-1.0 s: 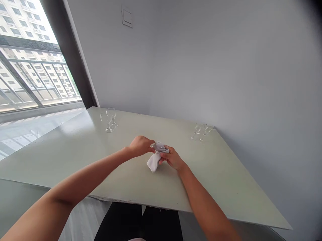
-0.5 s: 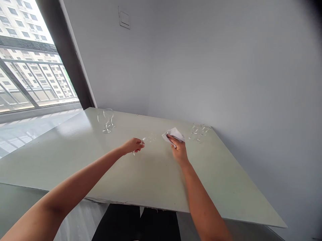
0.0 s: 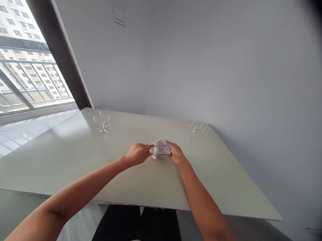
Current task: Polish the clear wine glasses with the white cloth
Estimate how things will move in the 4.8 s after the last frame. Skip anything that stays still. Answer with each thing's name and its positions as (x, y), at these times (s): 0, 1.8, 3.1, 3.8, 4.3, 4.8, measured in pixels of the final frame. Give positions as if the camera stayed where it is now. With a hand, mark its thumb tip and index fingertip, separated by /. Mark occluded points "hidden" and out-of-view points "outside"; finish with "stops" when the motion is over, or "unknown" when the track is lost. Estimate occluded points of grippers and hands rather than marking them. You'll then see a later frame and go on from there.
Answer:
white cloth: (161, 149) (153, 147) (148, 165) (145, 163) (144, 161) (160, 160)
clear wine glass: (157, 151) (145, 140) (182, 130) stops
clear wine glass: (101, 123) (101, 123) (101, 123) (101, 123) (97, 123) (121, 124)
left hand: (151, 151)/(153, 148) (145, 134)/(149, 140) (156, 149)/(156, 142) (137, 136)/(134, 133) (108, 120)/(93, 121) (129, 126)/(119, 120)
right hand: (164, 141)/(159, 144) (154, 146)/(154, 139) (179, 134)/(177, 136) (150, 163)/(149, 154) (149, 161)/(145, 160) (168, 143)/(166, 144)

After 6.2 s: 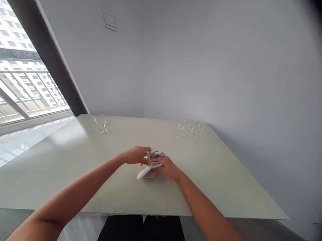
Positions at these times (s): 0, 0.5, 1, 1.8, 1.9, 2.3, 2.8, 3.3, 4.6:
white cloth: (151, 167) (150, 170) (153, 167) (160, 153) (151, 156) (160, 154) (160, 155) (157, 156) (143, 177)
clear wine glass: (152, 157) (151, 155) (152, 154) (145, 151) (147, 161) (157, 151) (165, 143) (145, 147) (145, 152)
left hand: (150, 164)/(150, 158) (147, 159)/(149, 153) (146, 157)/(150, 151) (139, 156)/(139, 158) (141, 160)/(139, 164) (151, 157)/(153, 149) (159, 152)/(159, 144) (147, 141)/(147, 144) (152, 153)/(140, 138)
right hand: (152, 168)/(148, 162) (156, 162)/(149, 157) (159, 155)/(154, 156) (154, 164)/(151, 156) (146, 172)/(145, 164) (169, 144)/(160, 147) (164, 150)/(159, 149) (158, 153)/(155, 154) (149, 155)/(149, 151)

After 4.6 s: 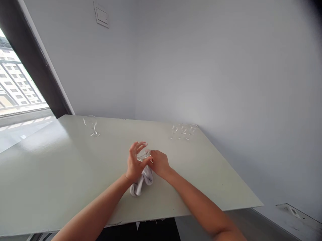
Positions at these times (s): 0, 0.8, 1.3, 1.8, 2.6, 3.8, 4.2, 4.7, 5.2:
white cloth: (142, 181) (142, 181) (142, 185) (143, 170) (152, 168) (151, 164) (155, 179) (145, 176) (157, 155)
clear wine glass: (144, 156) (165, 132) stops
clear wine glass: (92, 126) (92, 126) (92, 126) (91, 126) (139, 142) (150, 151) (144, 163) (143, 160) (140, 160)
left hand: (151, 157)/(138, 142) (153, 165)/(153, 151) (142, 152)/(141, 143) (99, 128)/(80, 127) (141, 149)/(137, 137) (143, 155)/(150, 148) (144, 163)/(139, 172) (140, 163)/(134, 161) (136, 160)/(136, 170)
right hand: (146, 159)/(146, 154) (162, 136)/(163, 136) (146, 171)/(151, 170) (153, 153)/(151, 150) (160, 150)/(161, 149) (155, 153)/(152, 157) (152, 169)/(149, 169) (147, 164)/(142, 167) (158, 157)/(149, 155)

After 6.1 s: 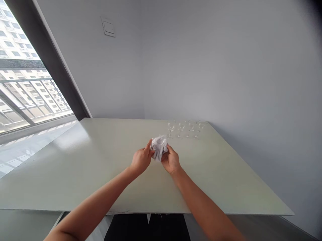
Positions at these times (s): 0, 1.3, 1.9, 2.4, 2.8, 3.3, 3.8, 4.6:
white cloth: hidden (154, 156) (147, 159) (156, 148) (148, 155) (151, 158) (145, 175) (145, 175)
clear wine glass: (159, 144) (151, 144) (145, 145) (137, 142) (141, 145) (142, 143) (144, 146) (176, 133)
left hand: (152, 152)/(152, 142) (154, 146)/(154, 144) (149, 146)/(149, 146) (140, 139)/(140, 139) (143, 142)/(146, 143) (146, 145)/(140, 137) (150, 150)/(144, 139) (158, 159)/(160, 153)

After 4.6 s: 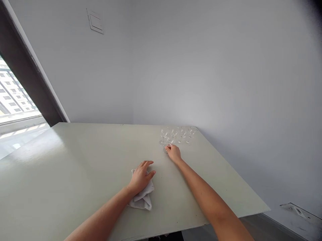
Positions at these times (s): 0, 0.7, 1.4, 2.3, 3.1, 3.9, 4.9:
white cloth: (142, 195) (142, 195) (146, 192) (139, 156) (9, 166) (116, 184) (191, 156)
clear wine glass: (169, 140) (156, 136) stops
left hand: (153, 171)/(154, 163) (149, 168)/(152, 162) (147, 170)/(147, 168) (149, 164)/(147, 154) (39, 160)/(28, 159) (135, 191)/(128, 176) (122, 194)/(114, 184)
right hand: (166, 147)/(166, 151) (155, 143)/(154, 144) (153, 163)/(150, 164) (166, 166)/(162, 166) (164, 168)/(162, 168) (165, 175)/(159, 175) (187, 160)/(187, 152)

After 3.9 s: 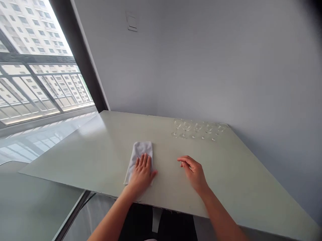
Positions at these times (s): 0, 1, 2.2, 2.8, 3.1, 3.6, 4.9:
white cloth: (140, 159) (215, 153) (162, 170) (162, 173) stops
clear wine glass: (186, 129) (186, 129) (186, 129) (186, 129) (186, 129) (186, 129) (131, 127)
clear wine glass: (177, 127) (177, 127) (177, 127) (166, 125) (134, 123) (117, 120) (116, 121)
left hand: (154, 169)/(150, 156) (144, 167)/(139, 159) (167, 140)/(166, 136) (168, 130)/(167, 128) (138, 126)/(137, 125) (120, 125)/(116, 123) (133, 130)/(133, 129)
right hand: (183, 162)/(177, 161) (210, 156)/(211, 149) (160, 175)/(157, 161) (162, 181)/(156, 167) stops

